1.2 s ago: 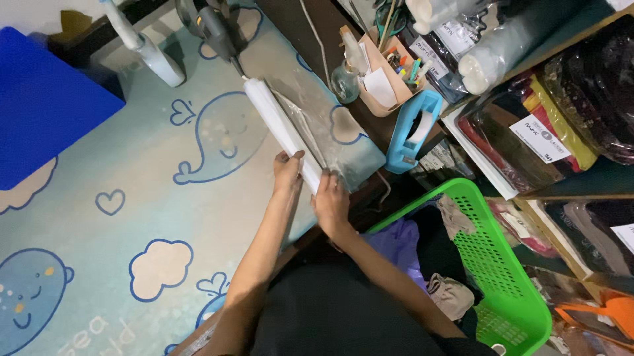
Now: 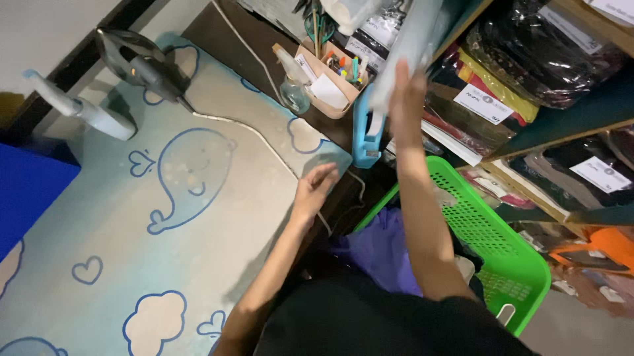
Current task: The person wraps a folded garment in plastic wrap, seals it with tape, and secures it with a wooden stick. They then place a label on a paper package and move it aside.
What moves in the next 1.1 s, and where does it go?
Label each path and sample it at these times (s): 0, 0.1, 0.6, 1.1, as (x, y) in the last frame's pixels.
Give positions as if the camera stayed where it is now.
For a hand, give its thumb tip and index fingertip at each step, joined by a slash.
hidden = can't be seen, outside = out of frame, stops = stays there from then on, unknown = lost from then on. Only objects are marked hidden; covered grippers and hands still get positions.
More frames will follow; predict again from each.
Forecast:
roll of clear plastic wrap: (411, 47) (408, 28) (418, 21) hidden
left hand: (336, 172)/(336, 163) (327, 183)/(329, 177) (290, 196)/(290, 190) (254, 272)/(252, 263)
right hand: (403, 53)/(409, 57) (411, 14)/(413, 26) (364, 53)/(379, 33) (276, 305)/(276, 291)

